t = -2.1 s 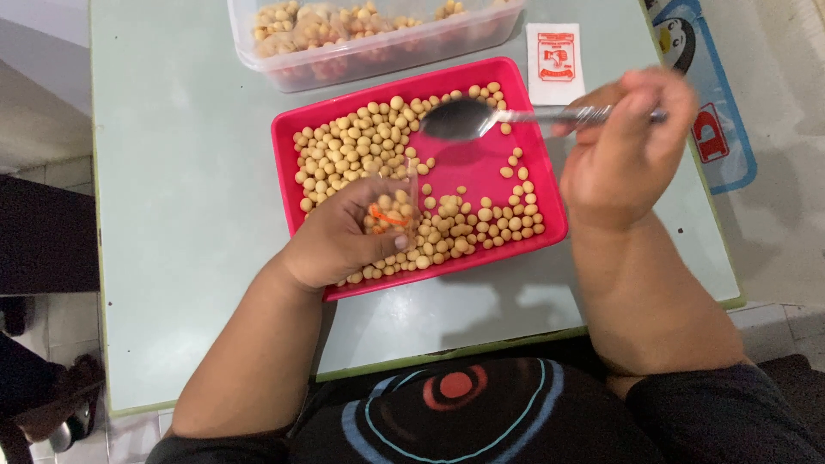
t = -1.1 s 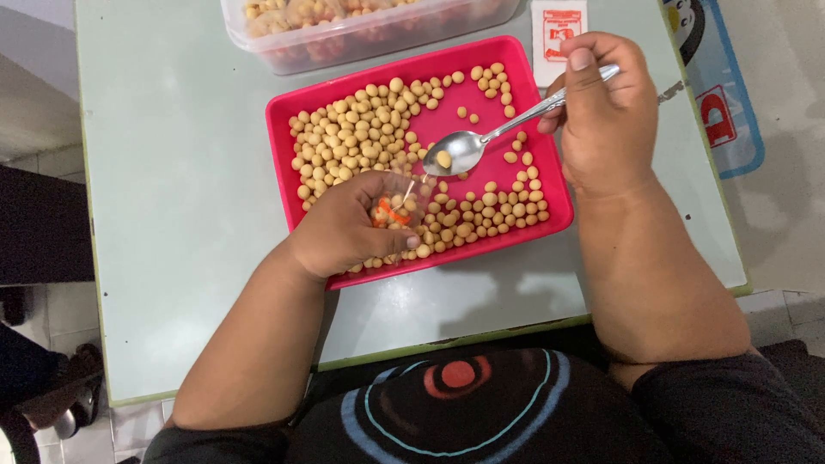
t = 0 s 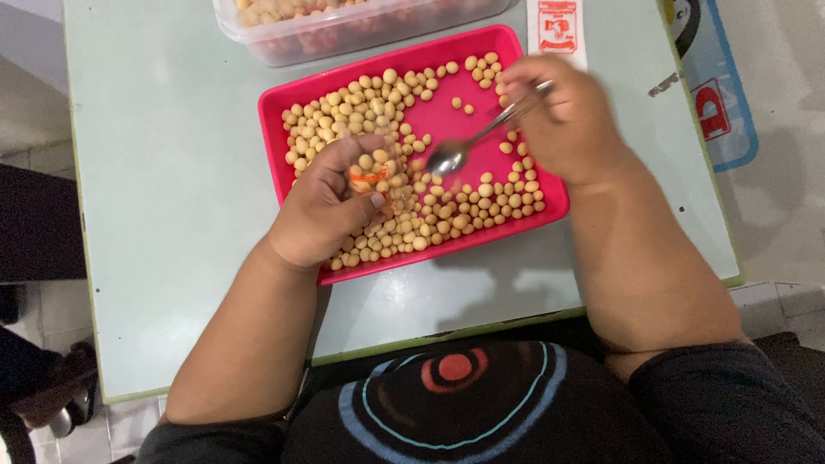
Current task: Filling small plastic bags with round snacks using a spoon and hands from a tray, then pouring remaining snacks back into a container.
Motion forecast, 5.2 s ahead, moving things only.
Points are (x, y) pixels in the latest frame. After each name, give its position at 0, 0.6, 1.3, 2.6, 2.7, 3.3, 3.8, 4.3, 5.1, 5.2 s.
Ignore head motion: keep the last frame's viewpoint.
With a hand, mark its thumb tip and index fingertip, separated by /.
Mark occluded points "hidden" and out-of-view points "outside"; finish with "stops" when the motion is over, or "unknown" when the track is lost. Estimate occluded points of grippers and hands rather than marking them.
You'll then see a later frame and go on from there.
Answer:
metal spoon: (489, 128) (510, 118) (471, 158) (516, 111) (515, 112) (507, 119) (474, 139) (481, 131) (490, 140) (498, 129)
small clear plastic bag filled with snacks: (375, 170) (395, 201) (403, 212) (394, 202) (395, 203) (393, 196) (375, 172) (324, 149) (373, 187) (387, 197)
left hand: (383, 194)/(389, 145) (409, 228)/(418, 196) (417, 232)/(426, 208) (412, 233)/(417, 197) (413, 233)/(418, 196) (407, 229)/(410, 180) (390, 201)/(378, 144) (349, 171)/(312, 122) (393, 220)/(391, 170) (399, 230)/(403, 181)
right hand: (510, 83)/(505, 81) (565, 38)/(554, 48) (525, 107)/(512, 97) (574, 32)/(561, 38) (575, 33)/(562, 41) (619, 93)/(592, 75) (491, 84)/(484, 84) (516, 62)/(507, 72) (523, 66)/(514, 72) (540, 56)/(529, 62)

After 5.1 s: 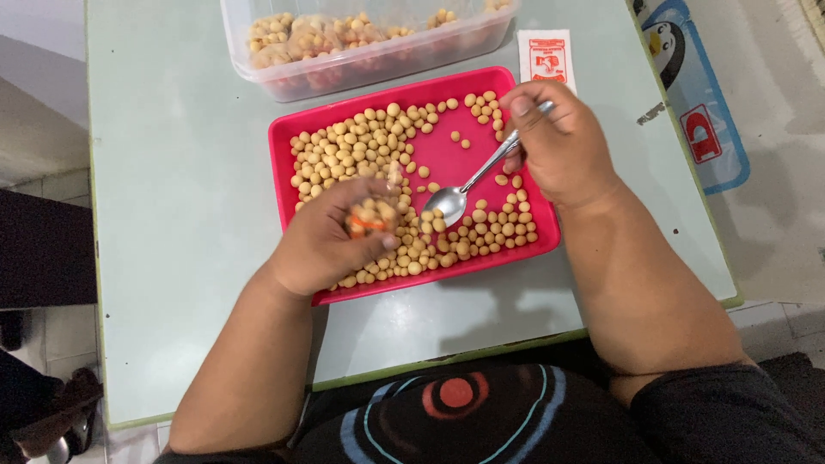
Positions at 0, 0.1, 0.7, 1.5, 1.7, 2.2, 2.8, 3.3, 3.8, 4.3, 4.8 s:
metal spoon: (486, 168) (493, 158) (504, 152) (519, 157) (488, 154) (485, 162) (483, 136) (480, 165) (497, 148) (501, 147) (504, 152)
small clear plastic bag filled with snacks: (375, 213) (388, 222) (397, 232) (355, 202) (318, 193) (307, 183) (330, 176) (341, 186) (362, 190) (381, 204) (400, 228)
left hand: (394, 244)/(392, 197) (400, 254)/(403, 207) (409, 264)/(411, 219) (377, 227)/(362, 180) (332, 211)/(316, 170) (332, 203)/(313, 165) (349, 206)/(329, 159) (359, 206)/(344, 164) (375, 213)/(366, 176) (394, 230)/(393, 191) (410, 254)/(417, 217)
right hand: (515, 101)/(506, 105) (529, 91)/(520, 96) (562, 81)/(550, 86) (645, 149)/(621, 119) (573, 132)/(555, 118) (560, 130)/(542, 120) (508, 111)/(504, 104) (495, 114)/(491, 118) (530, 87)/(526, 94) (548, 76)/(538, 88) (569, 85)/(555, 93)

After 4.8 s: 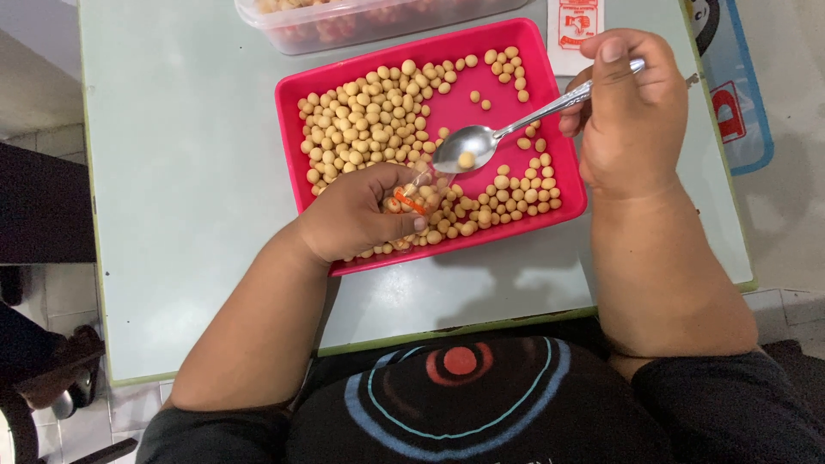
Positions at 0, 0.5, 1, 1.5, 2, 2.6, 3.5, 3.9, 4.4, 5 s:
metal spoon: (531, 117) (512, 131) (529, 122) (519, 115) (498, 123) (511, 112) (549, 137) (566, 148) (617, 87) outside
small clear plastic bag filled with snacks: (414, 196) (415, 206) (412, 189) (364, 164) (364, 160) (376, 172) (429, 193) (426, 190) (434, 162) outside
left hand: (424, 223)/(432, 185) (424, 235)/(433, 206) (413, 218)/(426, 171) (383, 187)/(362, 134) (363, 159)/(360, 142) (400, 193)/(388, 144) (423, 200)/(421, 191) (428, 201)/(427, 190) (427, 214)/(409, 153) (420, 210)/(415, 184)
right hand: (613, 43)/(591, 54) (575, 62)/(560, 70) (645, 104)/(628, 80) (595, 97)/(586, 76) (560, 110)/(541, 92) (503, 164)/(490, 140) (435, 189)/(442, 186) (431, 197)/(448, 193) (471, 129)/(451, 128) outside

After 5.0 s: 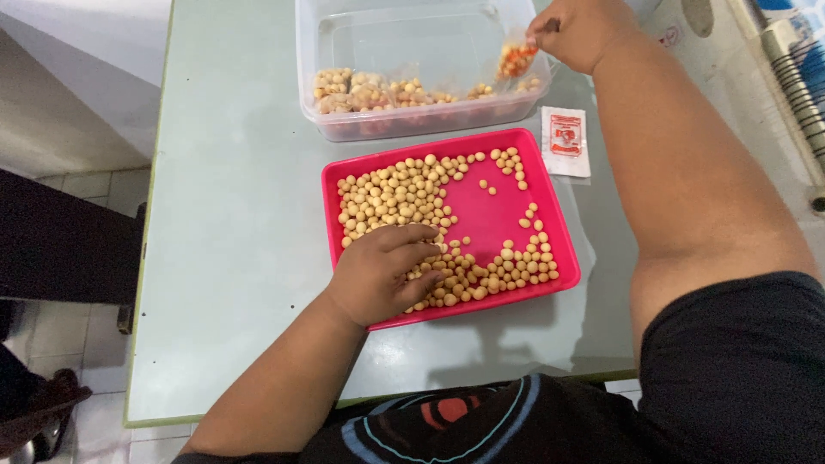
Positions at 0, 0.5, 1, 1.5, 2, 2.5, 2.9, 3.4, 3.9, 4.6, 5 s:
metal spoon: (552, 26) (542, 50) (545, 118) (549, 194) (534, 188) (530, 204) (530, 197) stops
small clear plastic bag filled with snacks: (517, 57) (511, 80) (517, 83) (517, 83) (517, 83) (517, 83) (517, 83) (517, 83) hidden hidden hidden
left hand: (440, 273)/(437, 251) (453, 317)/(454, 299) (350, 214)/(358, 217) (297, 179)/(338, 166) (294, 174)/(335, 166) (300, 174)/(340, 166) (298, 175)/(338, 166) (274, 178)/(323, 163) (282, 180)/(321, 171) (300, 181)/(325, 159) (303, 188)/(329, 159)
right hand: (531, 37)/(533, 34) (526, 71)/(527, 69) unknown

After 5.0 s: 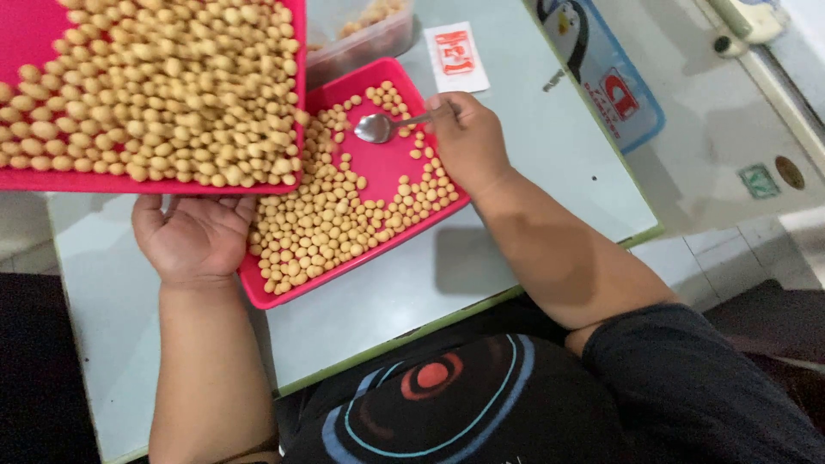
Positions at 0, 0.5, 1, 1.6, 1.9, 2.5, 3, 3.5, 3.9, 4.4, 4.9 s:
metal spoon: (410, 121) (405, 124) (406, 124) (405, 120) (405, 122) (401, 125) (376, 135) (392, 112) (400, 125) (315, 138) (359, 153)
left hand: (159, 187)/(192, 150) (154, 187)/(180, 162) (152, 188)/(182, 154) (152, 193)/(180, 162) (156, 196)/(181, 155) (163, 200)/(194, 153) (171, 198)/(192, 151) (194, 192)/(209, 140) (203, 181)/(211, 157) (211, 181)/(193, 150) (230, 192)/(225, 168)
right hand: (428, 100)/(428, 116) (424, 101)/(428, 116) (425, 100)/(429, 114) (425, 100)/(428, 113) (424, 103)/(427, 114) (422, 107)/(440, 131) (415, 116)/(431, 122) (410, 133)/(410, 114) (434, 144)/(427, 133) (343, 171)/(340, 174) (403, 159)/(391, 155)

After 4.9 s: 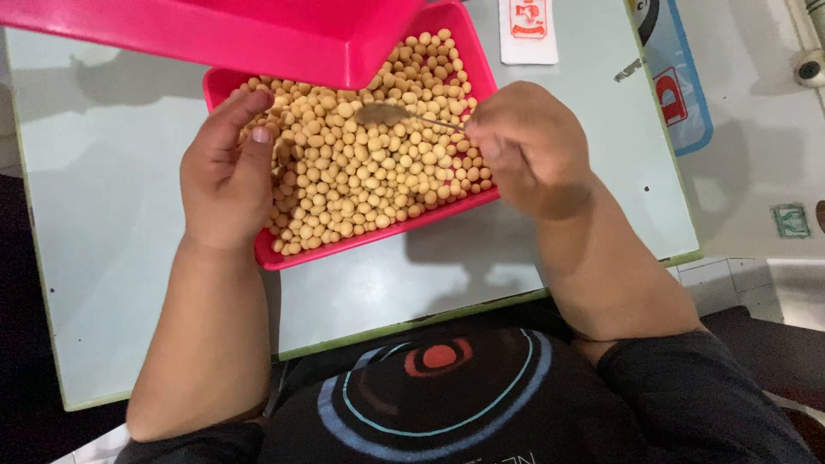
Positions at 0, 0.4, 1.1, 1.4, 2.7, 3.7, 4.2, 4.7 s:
metal spoon: (436, 122) (622, 36) (549, 57) (560, 74) (480, 123) (479, 143) (476, 134) (472, 138)
empty small clear plastic bag with red print: (527, 24) (527, 24) (526, 22) hidden (376, 200) (376, 212) (375, 198) (367, 200)
left hand: (264, 132)/(260, 101) (300, 149)/(296, 122) (309, 154)/(305, 133) (313, 158)/(303, 129) (379, 194)/(353, 205) (382, 208)/(378, 170) (379, 200)/(364, 161) (389, 209)/(370, 161)
right hand: (488, 141)/(471, 131) (707, 31)/(675, 30) (538, 57)/(547, 51) (532, 62)/(539, 48) (390, 216)/(387, 196) (381, 238)/(391, 203) (384, 210)/(411, 206) (381, 228)/(390, 209)

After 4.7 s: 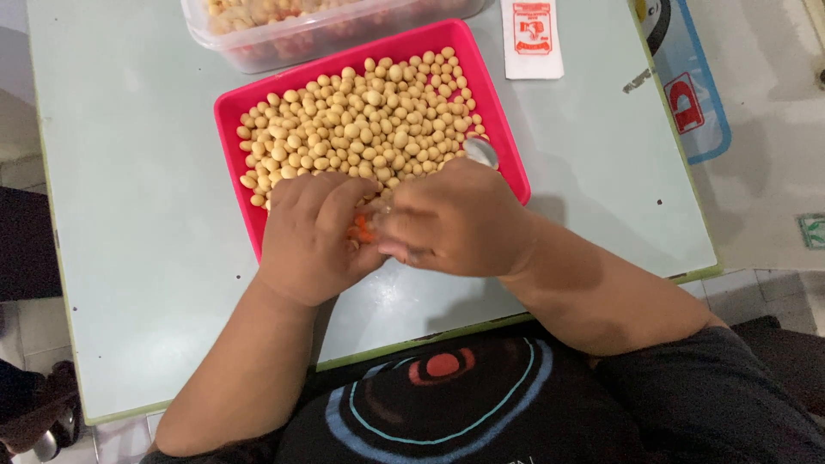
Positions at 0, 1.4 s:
empty small clear plastic bag with red print: (370, 224) (393, 206)
left hand: (393, 230)/(373, 184) (380, 212)/(377, 175)
right hand: (384, 251)/(393, 231) (393, 220)/(407, 207)

